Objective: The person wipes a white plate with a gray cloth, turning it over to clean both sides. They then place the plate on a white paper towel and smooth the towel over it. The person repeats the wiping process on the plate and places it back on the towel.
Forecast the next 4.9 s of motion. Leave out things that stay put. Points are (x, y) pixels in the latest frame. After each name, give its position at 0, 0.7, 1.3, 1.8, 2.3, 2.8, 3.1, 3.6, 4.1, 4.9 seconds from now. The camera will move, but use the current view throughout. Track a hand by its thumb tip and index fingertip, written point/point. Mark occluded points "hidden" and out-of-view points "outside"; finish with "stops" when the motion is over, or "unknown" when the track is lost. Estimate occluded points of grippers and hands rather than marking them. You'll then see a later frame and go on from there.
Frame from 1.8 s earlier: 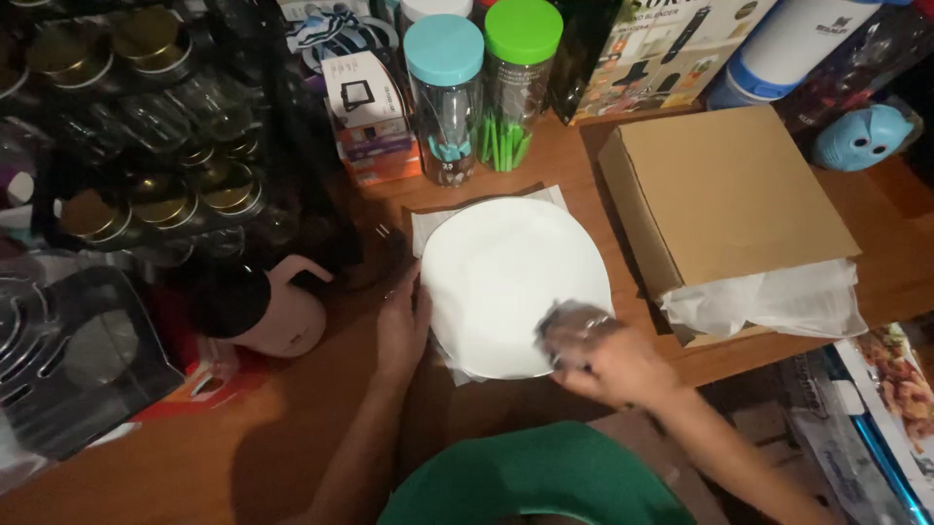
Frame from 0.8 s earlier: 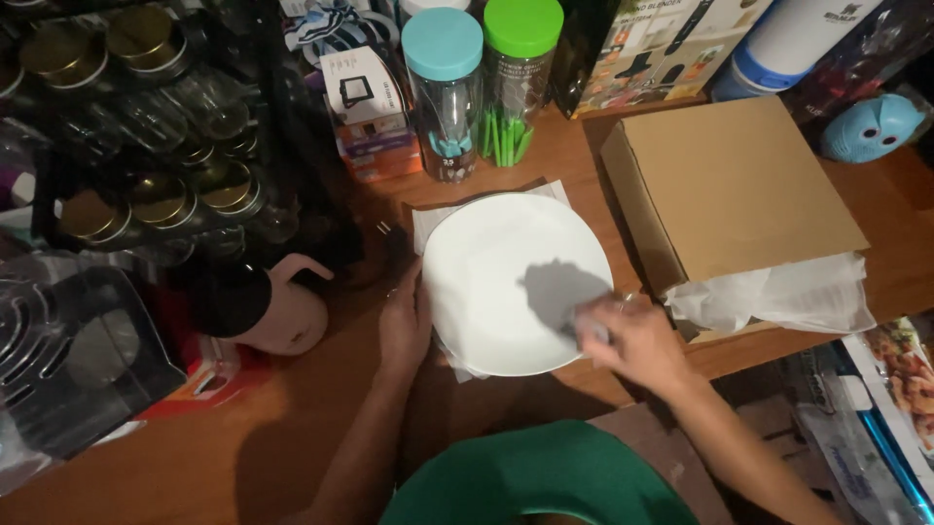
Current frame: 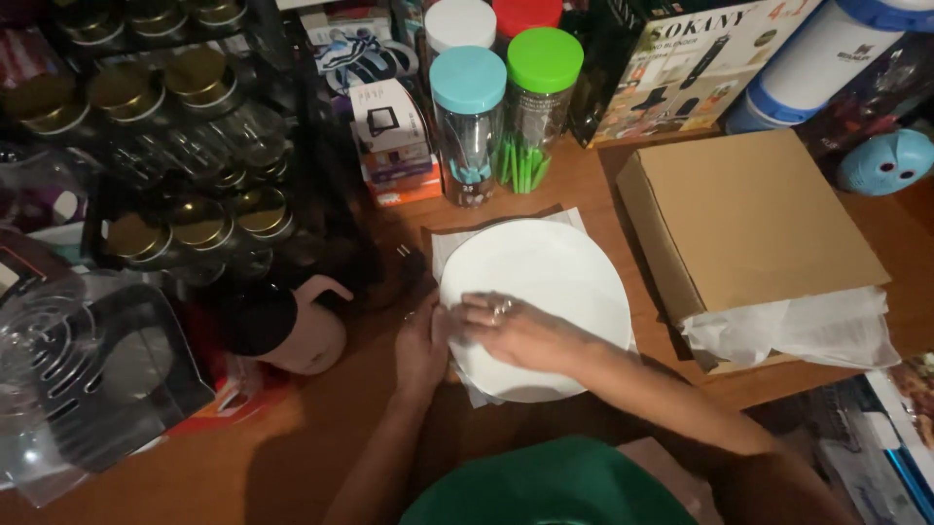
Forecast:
white plate: (534, 309) (530, 309) (533, 307) (533, 311) (530, 311) (530, 309) (530, 309) (530, 305) (511, 268) (543, 295)
gray cloth: (464, 322) (579, 302) (508, 371) (624, 311) (623, 311) (624, 310) (625, 308) (623, 309) (651, 310) (660, 325)
left hand: (442, 314)/(440, 295) (449, 319)/(438, 289) (445, 316)/(435, 286) (444, 320)/(438, 290) (461, 314)/(439, 294) (454, 298)/(436, 290) (455, 289)/(435, 286) (469, 290)/(452, 276) (427, 254)/(423, 229) (535, 336)/(511, 300)
right hand: (480, 340)/(464, 330) (583, 326)/(569, 299) (525, 413)/(491, 378) (627, 328)/(630, 296) (613, 327)/(631, 306) (613, 325)/(629, 302) (615, 325)/(629, 300) (614, 321)/(630, 299) (649, 321)/(661, 297) (658, 329)/(661, 314)

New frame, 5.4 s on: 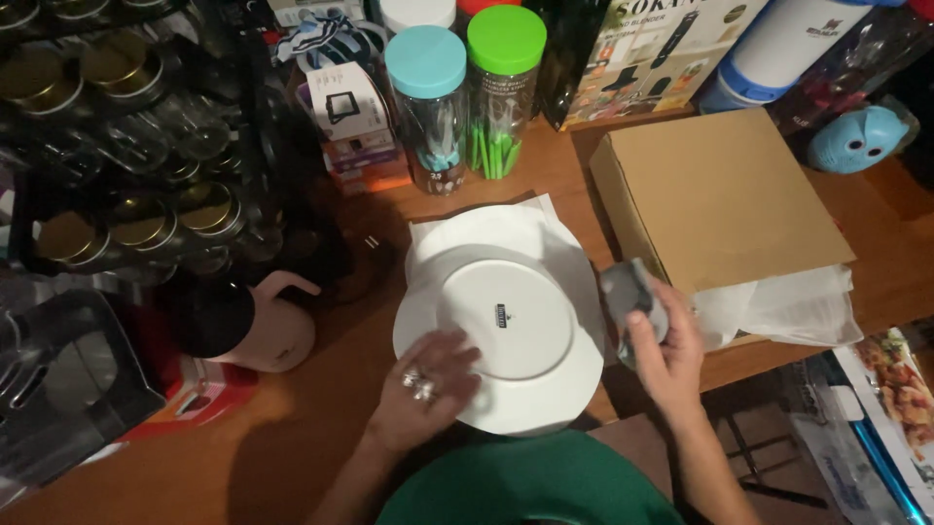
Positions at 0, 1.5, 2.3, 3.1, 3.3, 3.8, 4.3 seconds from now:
white plate: (501, 330) (494, 323) (497, 318) (504, 256) (467, 222) (499, 285) (499, 292)
gray cloth: (630, 303) (528, 254) (547, 393) (614, 328) (619, 331) hidden hidden
left hand: (476, 386)/(480, 369) (465, 359)/(466, 351) (470, 355)/(471, 348) (428, 289)/(439, 255) (377, 243)/(368, 233) (405, 276)/(416, 278) (431, 288)/(402, 287)
right hand: (633, 316)/(642, 274) (543, 253)/(529, 256) (564, 408)/(536, 396) (612, 342)/(623, 304) (627, 344)/(633, 307) (588, 282)/(605, 253) (579, 284)/(596, 258)

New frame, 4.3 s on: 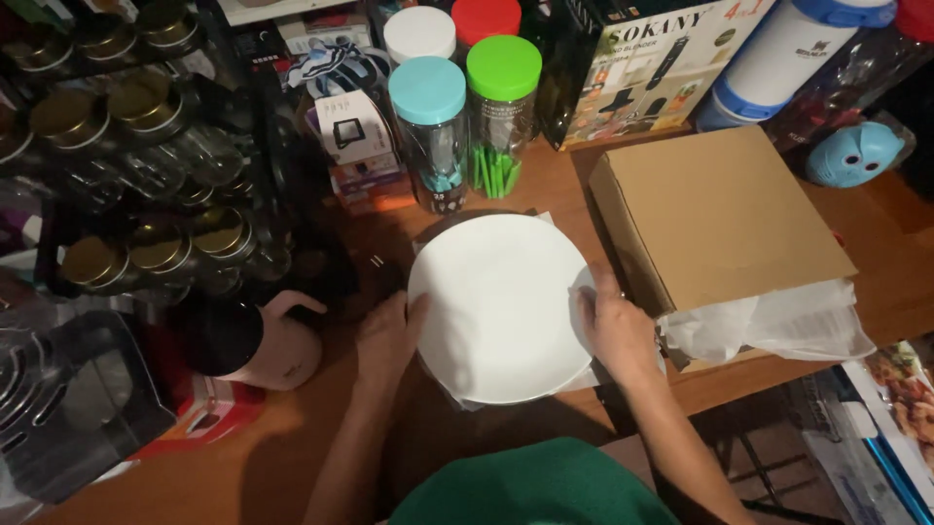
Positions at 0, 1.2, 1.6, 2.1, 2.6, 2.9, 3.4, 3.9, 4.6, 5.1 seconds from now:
white plate: (501, 308) (502, 309) (482, 304) (470, 314) (480, 333) (480, 333) (480, 333) (480, 333) (480, 333) hidden
white ribbed wrapping sheet: (765, 322) (765, 322) (765, 322) (765, 322) (765, 322) (770, 330) (773, 325) (697, 384) (492, 281) (483, 294)
white wrapping sheet: (502, 311) (497, 309) (474, 302) (466, 304) (472, 306) (472, 306) (472, 306) (472, 306) hidden hidden
left hand: (433, 305)/(406, 304) (428, 312)/(403, 310) (405, 304)/(383, 302) (393, 307)/(375, 303) (386, 312)/(374, 310) (392, 310)/(384, 304) (393, 316)/(386, 307) (438, 348)/(389, 286) (409, 321)/(403, 314) (413, 348)/(364, 310)
right hand: (580, 299)/(597, 273) (579, 301)/(594, 301) (555, 294)/(569, 297) (549, 301)/(565, 304) (579, 342)/(587, 317) (720, 365)/(748, 342) (760, 363)/(772, 344) (782, 411)/(773, 390) (671, 256)/(623, 225) (567, 279)/(602, 232)

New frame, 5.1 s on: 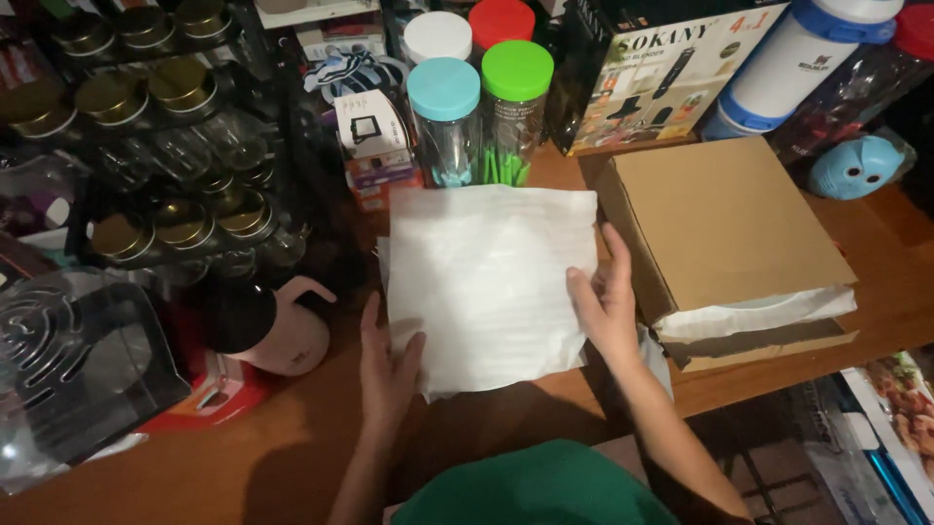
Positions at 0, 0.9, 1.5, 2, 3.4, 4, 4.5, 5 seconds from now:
white ribbed wrapping sheet: (490, 286) (472, 303) (475, 302) (471, 302) (480, 305) (477, 300) (477, 301) (474, 308)
left hand: (421, 336)/(375, 298) (431, 366)/(405, 335) (460, 295)/(452, 265) (485, 308)/(447, 265) (483, 308)/(449, 266) (482, 308)/(448, 265) (476, 305)/(435, 265) (443, 299)/(423, 257)
right hand: (571, 275)/(607, 230) (558, 276)/(553, 253) (459, 310)/(458, 279) (478, 314)/(472, 270) (513, 207)/(522, 191) (528, 209)/(512, 191) (522, 207)/(503, 191) (507, 216)/(497, 200)

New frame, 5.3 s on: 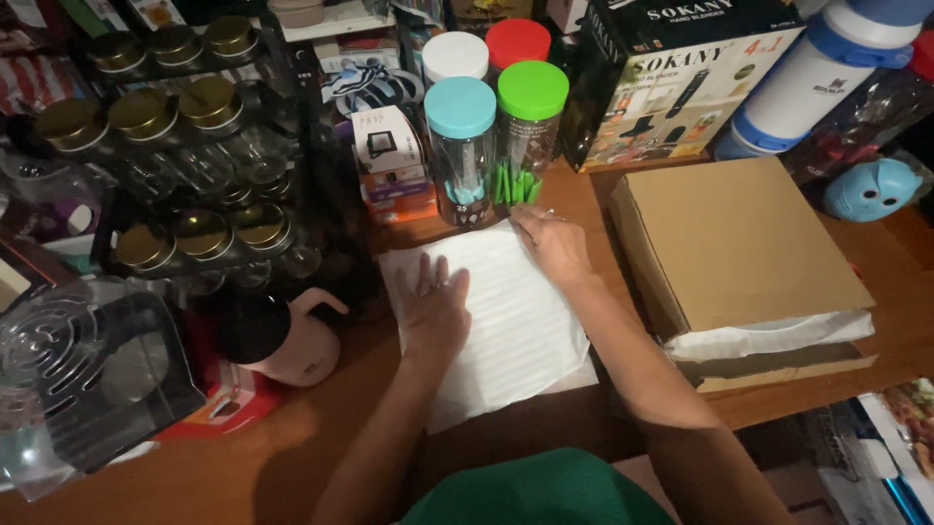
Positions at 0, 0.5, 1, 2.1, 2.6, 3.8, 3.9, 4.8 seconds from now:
left hand: (459, 310)/(462, 276) (485, 305)/(470, 263) (469, 307)/(456, 270) (494, 310)/(470, 262) (494, 313)/(469, 265) (477, 357)/(436, 297) (468, 364)/(427, 305) (458, 415)/(404, 338)
right hand: (523, 229)/(512, 214) (528, 229)/(521, 209) (441, 327)/(451, 254) (532, 335)/(576, 286) (557, 313)/(580, 262) (469, 338)/(477, 278) stops

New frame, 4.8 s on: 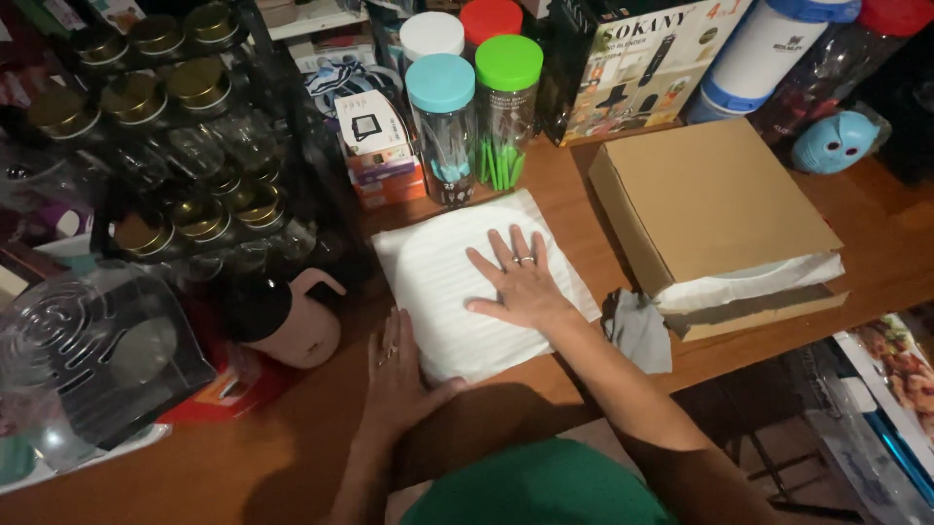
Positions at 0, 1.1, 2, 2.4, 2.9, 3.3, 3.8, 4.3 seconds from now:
left hand: (462, 384)/(403, 314) (468, 376)/(433, 323) (739, 359)/(721, 323) (744, 351)/(728, 324) (752, 348)/(737, 281) (746, 303)/(751, 278) (763, 273)/(767, 268) (767, 292)/(776, 294)
right hand: (469, 306)/(473, 252) (690, 309)/(697, 292) (774, 281)/(773, 278) (763, 288)/(766, 280) (769, 279)/(769, 277) (772, 275)/(765, 271) (771, 279)/(766, 275) (798, 299)/(799, 284)

